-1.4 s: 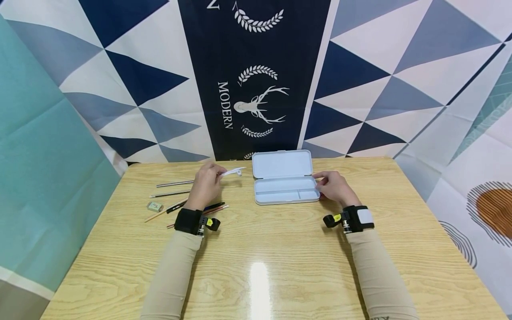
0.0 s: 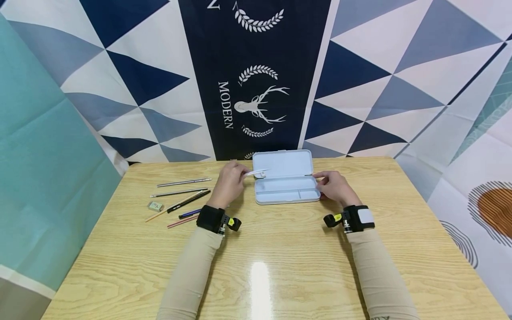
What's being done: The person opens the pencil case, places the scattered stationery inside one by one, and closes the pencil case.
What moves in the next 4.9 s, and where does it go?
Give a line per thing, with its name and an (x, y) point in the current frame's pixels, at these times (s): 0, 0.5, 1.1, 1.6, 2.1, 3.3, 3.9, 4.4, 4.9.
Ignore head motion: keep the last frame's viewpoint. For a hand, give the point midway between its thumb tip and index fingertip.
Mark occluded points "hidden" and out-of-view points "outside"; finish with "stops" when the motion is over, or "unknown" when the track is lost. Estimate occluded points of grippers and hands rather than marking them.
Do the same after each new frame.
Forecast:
white drawing compass: (253, 173) (263, 173) (270, 174) (274, 177) (276, 181) (280, 191) stops
left hand: (256, 173) (263, 174) (270, 175) (272, 178) (276, 182) (279, 191) stops

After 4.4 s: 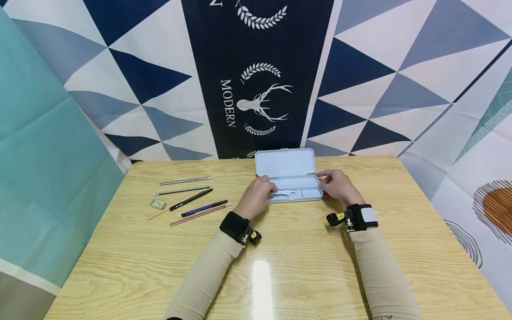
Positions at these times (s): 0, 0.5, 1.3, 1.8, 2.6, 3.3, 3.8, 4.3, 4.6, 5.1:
left hand: (283, 192) (282, 192) (283, 194) (283, 194) (284, 194) (284, 188) (287, 187) (281, 181) (277, 178) (256, 173)

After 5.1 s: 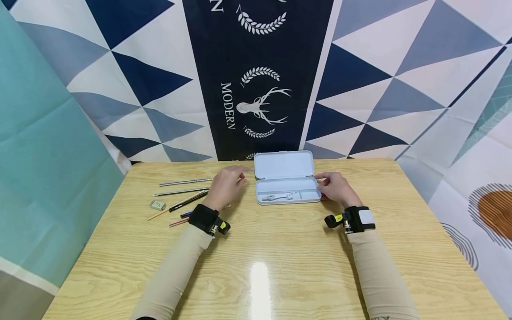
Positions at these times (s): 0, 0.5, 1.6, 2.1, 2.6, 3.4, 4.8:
left hand: (256, 175) (230, 171) (189, 179) (184, 180) (179, 179) (180, 185) (182, 188)

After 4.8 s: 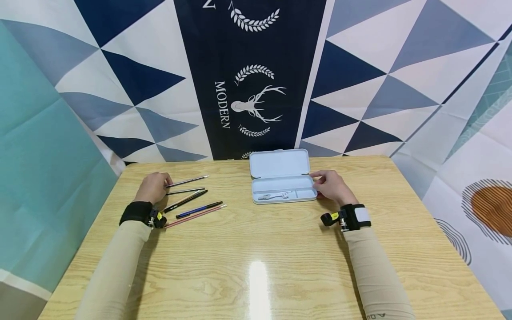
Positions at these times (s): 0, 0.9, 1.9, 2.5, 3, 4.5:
silver-gray pencil: (182, 182) (187, 174) (192, 168) (201, 171) (209, 173) (238, 174)
left hand: (176, 188) (179, 179) (181, 172) (190, 174) (199, 175) (226, 175)

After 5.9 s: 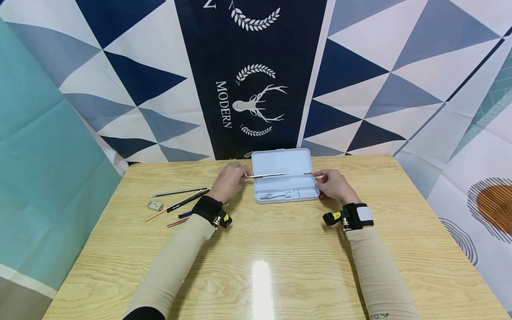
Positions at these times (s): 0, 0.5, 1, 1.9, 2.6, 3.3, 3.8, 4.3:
silver-gray pencil: (263, 176) (270, 178) (276, 179) (280, 181) stops
left hand: (253, 177) (260, 178) (267, 179) (274, 180) (278, 180) (278, 181) (277, 179) (281, 174)

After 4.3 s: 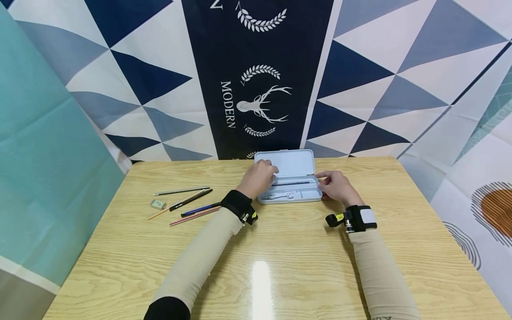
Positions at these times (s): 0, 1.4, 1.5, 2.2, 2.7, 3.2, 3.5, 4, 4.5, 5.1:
left hand: (284, 175) (265, 176) (263, 176) (236, 179) (217, 181) (203, 182) (194, 183) (181, 185) (175, 186) (168, 192)

